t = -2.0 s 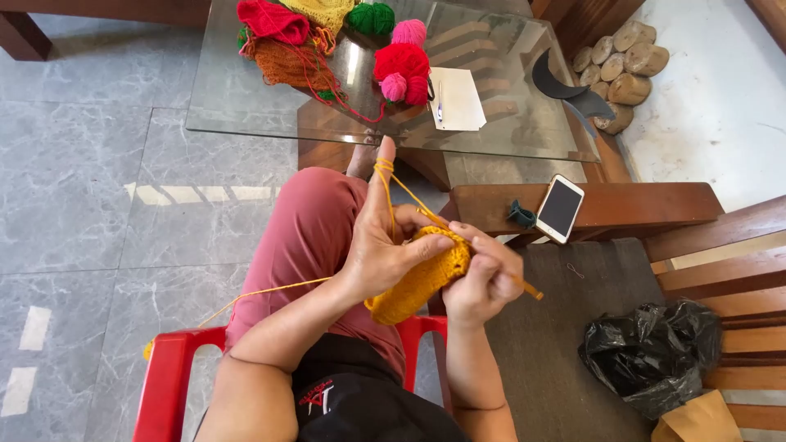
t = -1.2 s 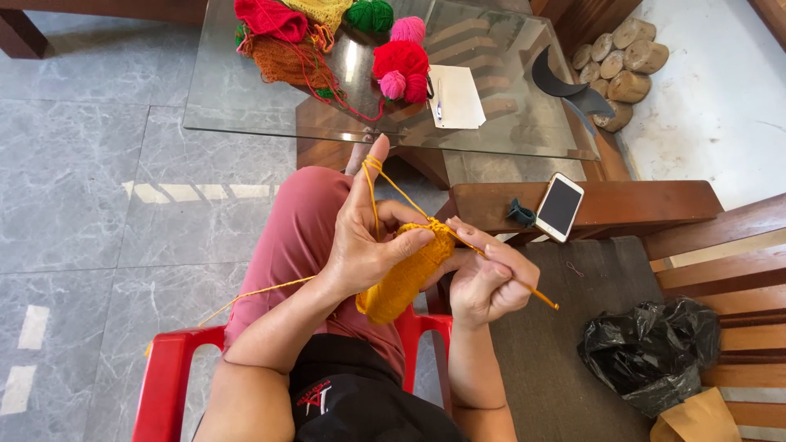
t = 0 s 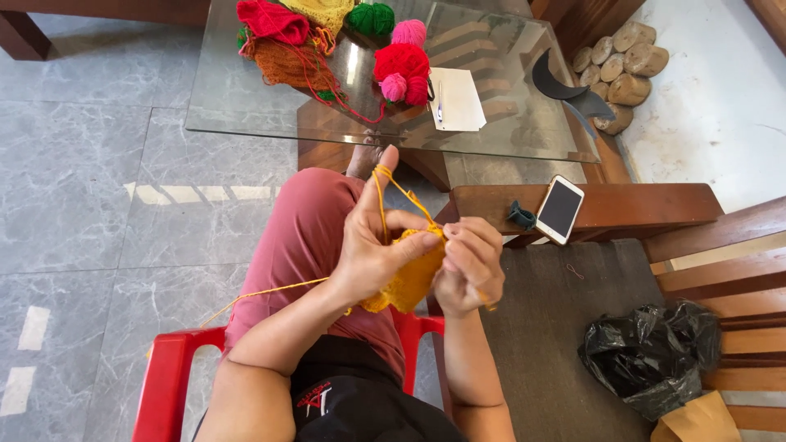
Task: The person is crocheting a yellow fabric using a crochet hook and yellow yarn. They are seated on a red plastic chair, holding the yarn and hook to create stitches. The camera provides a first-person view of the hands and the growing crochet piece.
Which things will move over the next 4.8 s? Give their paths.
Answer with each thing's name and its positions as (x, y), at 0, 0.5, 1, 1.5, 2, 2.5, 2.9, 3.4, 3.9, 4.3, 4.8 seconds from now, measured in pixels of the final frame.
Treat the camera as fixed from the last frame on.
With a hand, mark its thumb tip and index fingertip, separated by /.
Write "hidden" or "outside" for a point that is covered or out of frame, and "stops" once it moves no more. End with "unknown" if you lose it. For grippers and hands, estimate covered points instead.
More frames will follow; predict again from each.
yellow crochet piece: (411, 275) (394, 278) (387, 279) (377, 285) (377, 287) (374, 290) (373, 289) (370, 279) (382, 285) (377, 292) (366, 294)
orange crochet hook: (452, 248) (472, 270) (479, 274) (487, 270) (479, 283) (478, 288) (477, 288) (481, 279) (490, 270) (482, 281) (475, 293)
left hand: (435, 239)/(392, 154) (420, 233)/(399, 162) (407, 231)/(407, 177) (415, 249)/(430, 191) (402, 245)/(429, 199) (399, 249)/(426, 206) (399, 251)/(426, 210) (405, 247)/(421, 208) (428, 246)/(430, 197) (414, 247)/(429, 208) (399, 253)/(426, 219)
right hand: (445, 268)/(445, 248) (476, 281)/(467, 260) (484, 285)/(478, 262) (496, 282)/(484, 263) (485, 300)/(475, 281) (482, 305)/(472, 285) (480, 302)/(470, 286) (488, 288)/(474, 272) (495, 277)/(482, 259) (482, 293)/(476, 278) (473, 306)/(465, 291)

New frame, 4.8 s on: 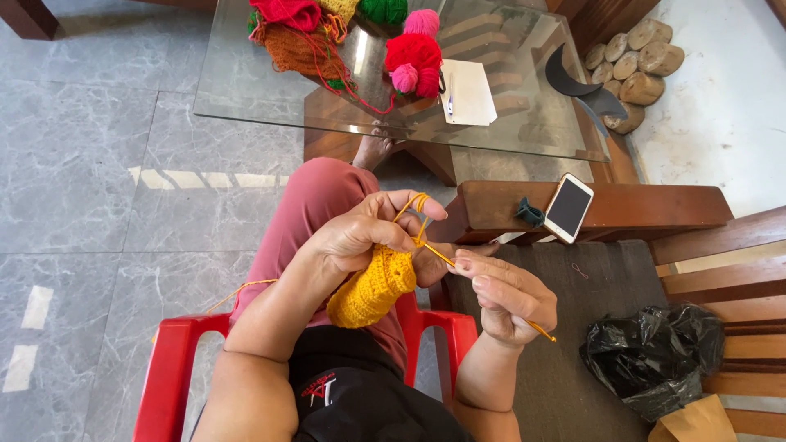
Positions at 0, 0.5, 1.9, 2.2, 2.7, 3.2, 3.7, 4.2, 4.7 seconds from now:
yellow crochet piece: (373, 286) (377, 285) (403, 279) (402, 279) (403, 282) (402, 285) (402, 288) (399, 290) (403, 296)
orange crochet hook: (485, 290) (495, 282) (498, 230) (496, 230) (496, 231) (500, 236) (511, 241) (515, 245) (511, 250)
left hand: (409, 247)/(436, 213) (415, 247)/(441, 214) (432, 227)/(434, 188) (432, 229)/(433, 192) (432, 232)/(437, 196) (428, 239)/(442, 208) (430, 245)/(446, 211) (433, 247)/(450, 212) (428, 252)/(444, 219)
right hand: (483, 302)/(475, 288) (496, 290)/(486, 275) (520, 230)/(508, 221) (520, 230)/(509, 221) (520, 231)/(509, 218) (525, 237)/(513, 224) (540, 243)/(528, 233) (537, 246)/(525, 237) (537, 252)/(526, 242)

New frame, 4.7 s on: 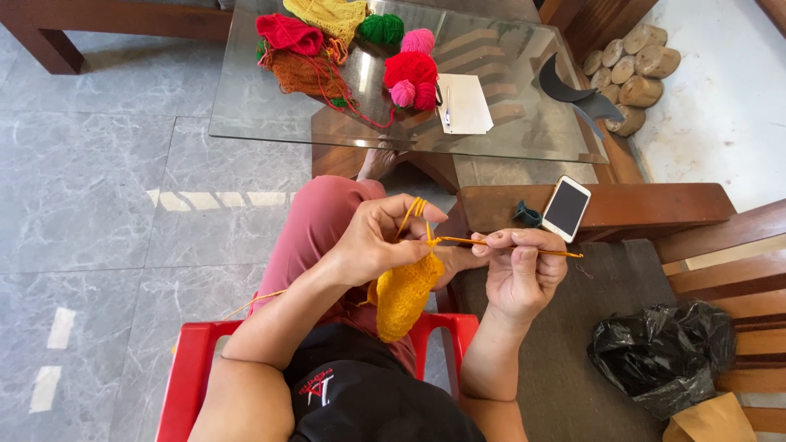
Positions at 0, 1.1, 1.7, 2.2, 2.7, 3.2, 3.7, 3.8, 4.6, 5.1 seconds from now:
yellow crochet piece: (404, 292) (457, 304) (451, 276) (434, 274) (437, 273) (429, 271) (422, 276) (419, 276) (432, 282) (427, 281)
orange crochet hook: (506, 247) (504, 251) (525, 238) (521, 238) (525, 244) (480, 268) (505, 276) (504, 278) (488, 250) (476, 246)
left hand: (427, 251)/(440, 218) (426, 295)/(444, 195) (467, 251)/(460, 179) (451, 242)/(447, 182) (448, 236)/(443, 182) (445, 227)/(433, 177) (441, 233)/(427, 173) (438, 232)/(426, 178) (453, 244)/(435, 177) (448, 244)/(433, 177)
right hand: (530, 247)/(520, 238) (533, 242)/(514, 239) (556, 244)/(539, 232) (550, 240)/(532, 236) (545, 247)/(529, 242) (467, 266)/(473, 253) (517, 288)/(502, 268) (519, 290)/(507, 274) (503, 261)/(487, 246) (471, 251)/(464, 236)

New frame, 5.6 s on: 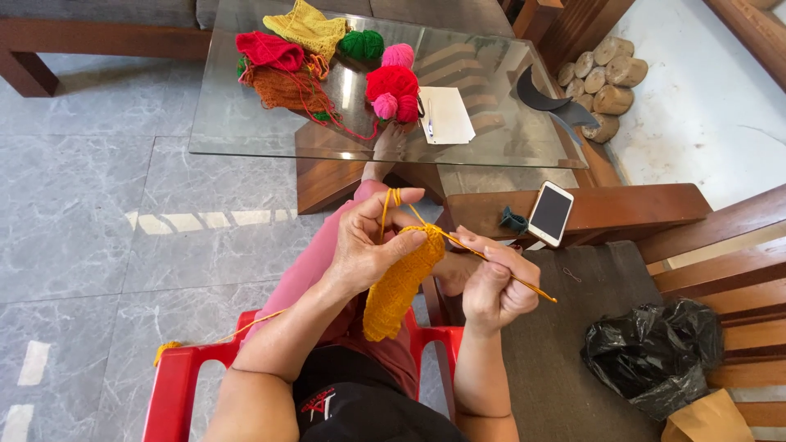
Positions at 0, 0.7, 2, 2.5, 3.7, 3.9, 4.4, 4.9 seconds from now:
yellow crochet piece: (400, 284) (422, 288) (416, 285) (403, 285) (387, 293) (386, 297) (415, 301) (449, 301)
orange crochet hook: (494, 264) (476, 243) (484, 267) (495, 272) (493, 282) (491, 282) (474, 251) (521, 246)
left hand: (427, 242)/(419, 191) (440, 249)/(431, 213) (434, 241)/(395, 160) (422, 241)/(407, 174) (420, 263)/(429, 197) (413, 256)/(432, 205) (445, 261)/(423, 182) (405, 237)/(413, 254)
right hand: (503, 269)/(489, 257) (493, 247)/(476, 240) (486, 282)/(477, 260) (504, 285)/(491, 266) (498, 296)/(488, 279) (500, 296)/(488, 280) (489, 257)/(466, 249) (563, 248)/(544, 243)

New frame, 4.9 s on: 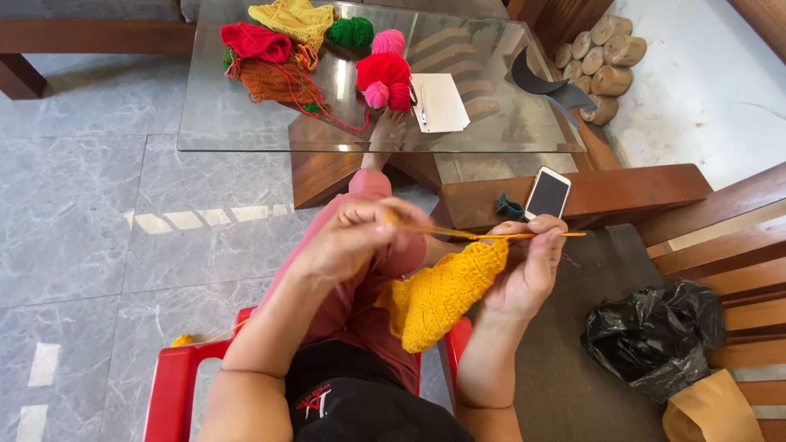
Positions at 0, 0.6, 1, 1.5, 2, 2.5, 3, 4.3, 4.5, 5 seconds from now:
yellow crochet piece: (445, 292) (428, 286) (404, 289) (398, 286) (397, 282) (393, 278) (404, 289) (402, 277) (396, 275) (388, 276)
orange crochet hook: (516, 235) (503, 250) (513, 239) (510, 254) (450, 263) (484, 278) (469, 243) (477, 255) (481, 262) (492, 255)
left hand: (395, 230)/(403, 247) (449, 249)/(431, 174) (438, 254)/(419, 175) (431, 244)/(415, 177) (430, 234)/(402, 167) (427, 235)/(410, 169) (437, 250)/(427, 187) (428, 233)/(396, 154) (426, 231)/(399, 158) (420, 229)/(404, 169)
right hand: (558, 235)/(539, 230) (533, 266)/(513, 246) (545, 240)/(518, 234) (527, 255)/(504, 244) (438, 270)/(442, 249) (485, 293)/(475, 268) (479, 245)/(459, 238) (480, 265)/(468, 246) (481, 272)/(472, 250) (503, 261)/(486, 245)

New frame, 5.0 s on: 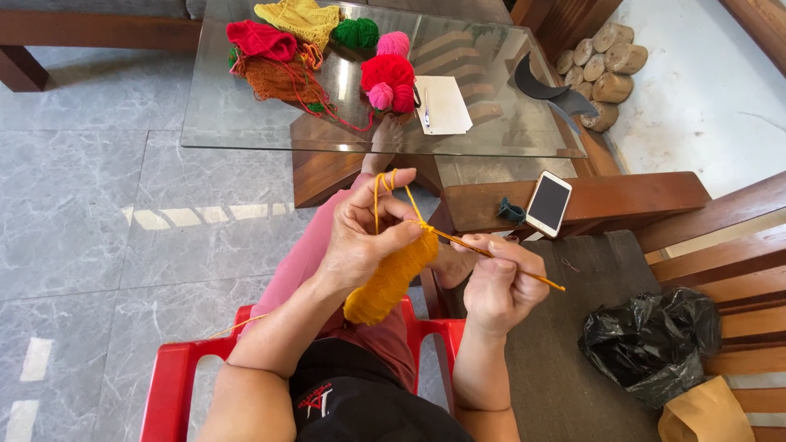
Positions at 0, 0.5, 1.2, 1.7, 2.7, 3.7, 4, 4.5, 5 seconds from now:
yellow crochet piece: (392, 276) (434, 289) (406, 295) (403, 283) (389, 288) (404, 291) (398, 286) (385, 288) (388, 287)
orange crochet hook: (496, 258) (511, 253) (452, 254) (490, 260) (481, 278) (480, 271) (483, 272) (491, 283) (493, 262)
small yellow yarn ball: hidden hidden (163, 345) (147, 349) stops
left hand: (424, 231)/(409, 170) (409, 229)/(391, 245) (439, 256)/(383, 165) (423, 242)/(388, 154) (407, 239)/(398, 160) (426, 242)/(386, 153) (416, 233)/(388, 152) (421, 259)/(414, 171) (427, 250)/(417, 176)
right hand: (506, 264)/(490, 248) (535, 259)/(516, 248) (442, 264)/(446, 254) (499, 270)/(487, 252) (480, 285)/(472, 269) (478, 281)/(471, 269) (482, 283)/(475, 269) (492, 293)/(485, 279) (499, 262)/(487, 253)

